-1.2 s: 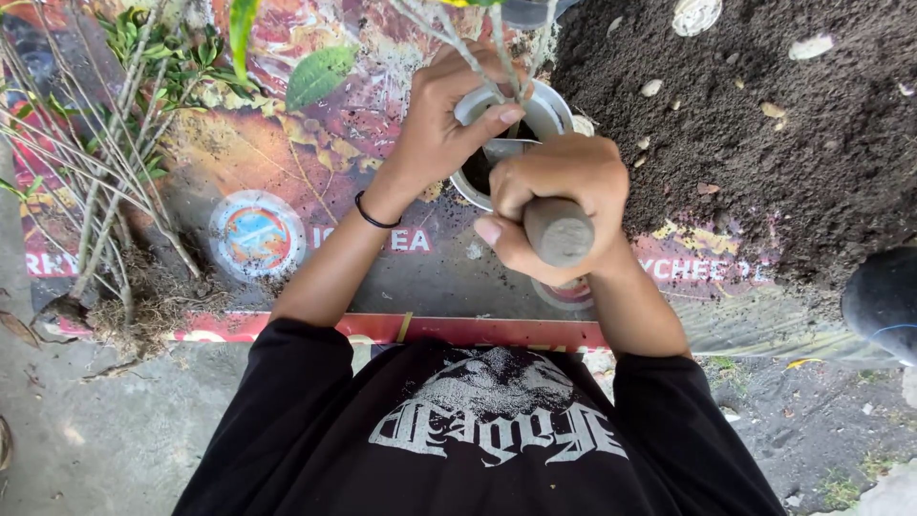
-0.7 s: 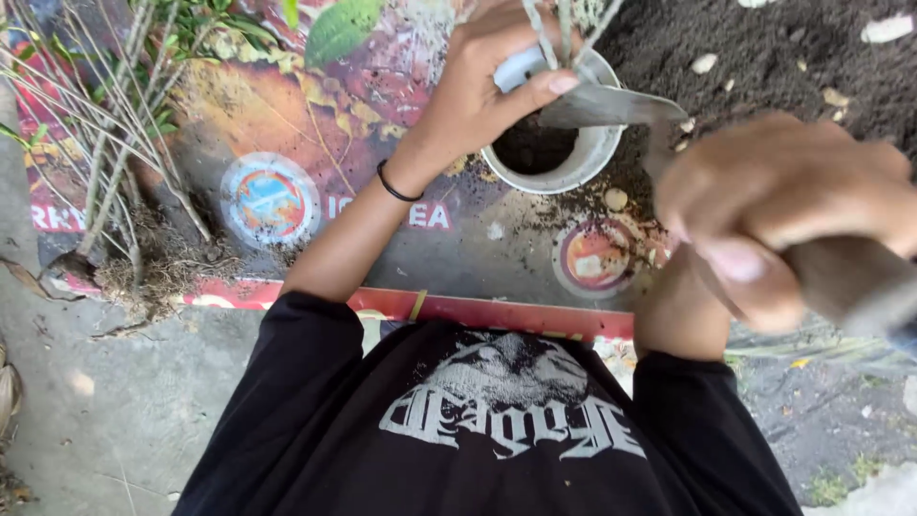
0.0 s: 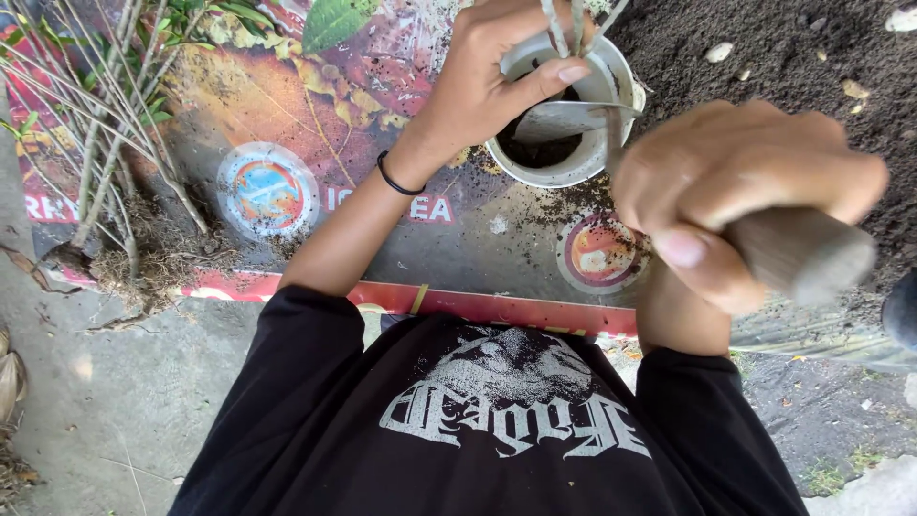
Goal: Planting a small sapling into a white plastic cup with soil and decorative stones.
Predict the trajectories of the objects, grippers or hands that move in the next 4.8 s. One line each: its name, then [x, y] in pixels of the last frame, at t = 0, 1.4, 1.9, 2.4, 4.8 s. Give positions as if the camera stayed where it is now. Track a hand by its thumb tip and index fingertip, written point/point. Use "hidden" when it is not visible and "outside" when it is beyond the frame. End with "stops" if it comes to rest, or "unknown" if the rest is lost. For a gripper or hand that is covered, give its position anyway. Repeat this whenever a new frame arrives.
metal trowel with wooden handle: [638, 165] [630, 176] [624, 174] [685, 202] hidden
small branching sapling: [570, 43] [572, 46] [570, 44] [570, 45] [600, 31]
left hand: [587, 70]/[579, 36] [587, 69]/[578, 36] [586, 67]/[570, 41] [587, 69]/[573, 42] [606, 36]/[599, 23]
right hand: [675, 231]/[703, 245] [614, 237]/[664, 258] [597, 226]/[645, 244] [714, 318]/[749, 312] unknown

